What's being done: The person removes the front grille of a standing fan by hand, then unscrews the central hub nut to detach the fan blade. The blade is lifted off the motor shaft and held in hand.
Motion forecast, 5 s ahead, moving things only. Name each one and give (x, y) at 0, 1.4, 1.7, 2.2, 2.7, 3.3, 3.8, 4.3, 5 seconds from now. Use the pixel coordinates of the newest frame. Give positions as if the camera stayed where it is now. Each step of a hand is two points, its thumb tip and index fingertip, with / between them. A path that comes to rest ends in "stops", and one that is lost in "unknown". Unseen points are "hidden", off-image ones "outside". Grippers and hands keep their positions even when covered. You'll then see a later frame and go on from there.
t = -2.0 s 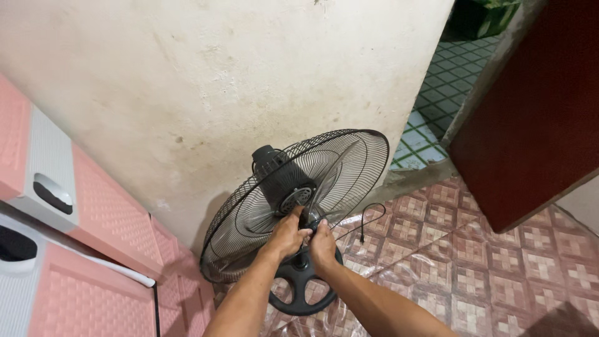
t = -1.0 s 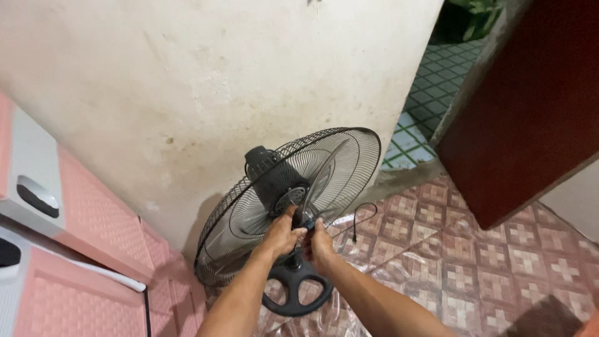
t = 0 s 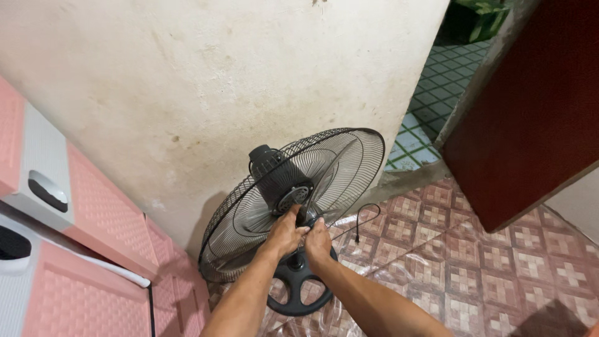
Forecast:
right hand: (323, 220)/(311, 228) (319, 223)/(315, 231) (320, 222)/(315, 228) (323, 220)/(310, 237) (317, 224)/(318, 232) (321, 220)/(313, 234) (317, 222)/(316, 231) (318, 220)/(310, 235) (311, 225)/(316, 233)

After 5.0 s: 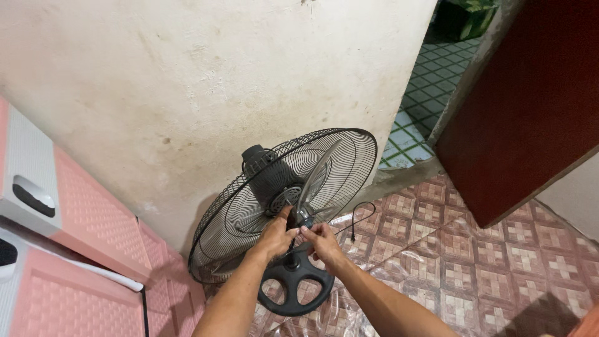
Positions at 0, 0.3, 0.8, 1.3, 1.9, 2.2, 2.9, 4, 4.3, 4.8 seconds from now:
right hand: (305, 224)/(310, 232) (310, 220)/(303, 235) (307, 223)/(304, 235) (306, 224)/(304, 234) (302, 225)/(307, 234) (306, 223)/(304, 236) (303, 222)/(302, 234) (303, 221)/(295, 238) (300, 225)/(311, 225) (305, 220)/(310, 221)

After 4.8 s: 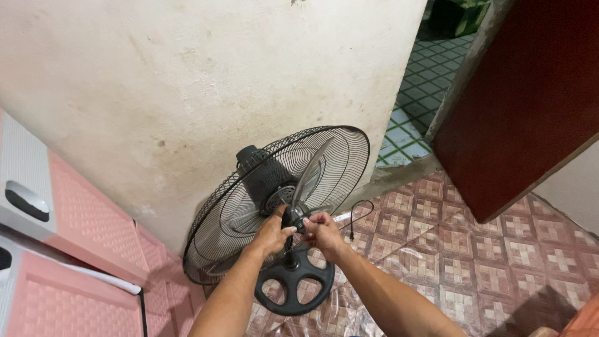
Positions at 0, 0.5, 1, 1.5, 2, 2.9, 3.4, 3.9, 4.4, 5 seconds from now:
round dark hub nut: (301, 225) (303, 223) (304, 222) (306, 223) (305, 223) (306, 221) (304, 224) (305, 225) (304, 231) (311, 233)
left hand: (294, 229)/(286, 206) (294, 230)/(287, 206) (295, 229)/(290, 205) (297, 230)/(290, 206) (297, 232)/(291, 209) (298, 230)/(292, 206) (298, 230)/(290, 206) (298, 232)/(288, 204) (292, 232)/(277, 202) (285, 236)/(274, 221)
right hand: (306, 219)/(311, 220) (301, 224)/(308, 228) (301, 225)/(304, 233) (304, 224)/(305, 234) (307, 223)/(304, 234) (308, 221)/(305, 233) (307, 220)/(310, 227) (313, 221)/(306, 228) (313, 227)/(312, 223) (316, 237)/(313, 226)

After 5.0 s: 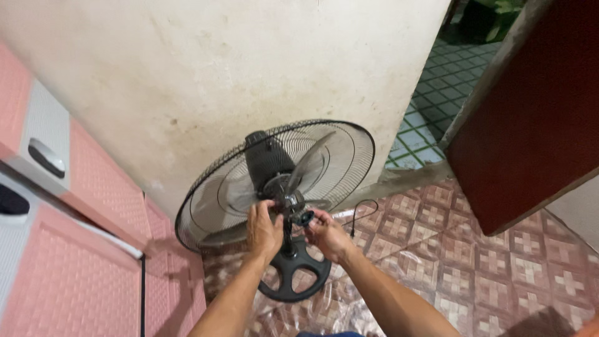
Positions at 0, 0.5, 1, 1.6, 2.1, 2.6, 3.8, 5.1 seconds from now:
round dark hub nut: (306, 218) (322, 216) (332, 237) (286, 307) outside outside outside outside
left hand: (281, 217)/(272, 202) (323, 219)/(309, 208) (338, 243)/(315, 227) (280, 305)/(269, 300) outside outside outside outside
right hand: (310, 222)/(308, 212) (326, 220)/(318, 200) (339, 237)/(321, 217) (292, 295)/(279, 287) outside outside outside outside

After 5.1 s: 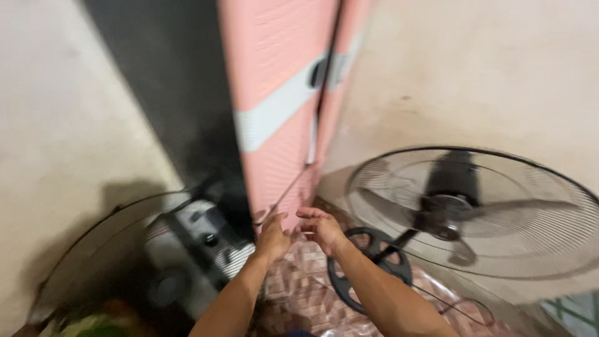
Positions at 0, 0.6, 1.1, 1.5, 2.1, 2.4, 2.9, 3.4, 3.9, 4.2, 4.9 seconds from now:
left hand: (289, 230)/(285, 213) (398, 228)/(394, 210) (456, 221)/(455, 193) (459, 215)/(461, 191) (475, 215)/(473, 192) (479, 214)/(475, 194) (478, 221)/(476, 194) (482, 225)/(474, 195) stops
right hand: (305, 221)/(300, 211) (425, 234)/(420, 227) (480, 247)/(478, 238) (487, 236)/(488, 232) (492, 225)/(502, 218) (488, 226)/(506, 216) (478, 221)/(501, 208) (479, 221)/(498, 203) stops

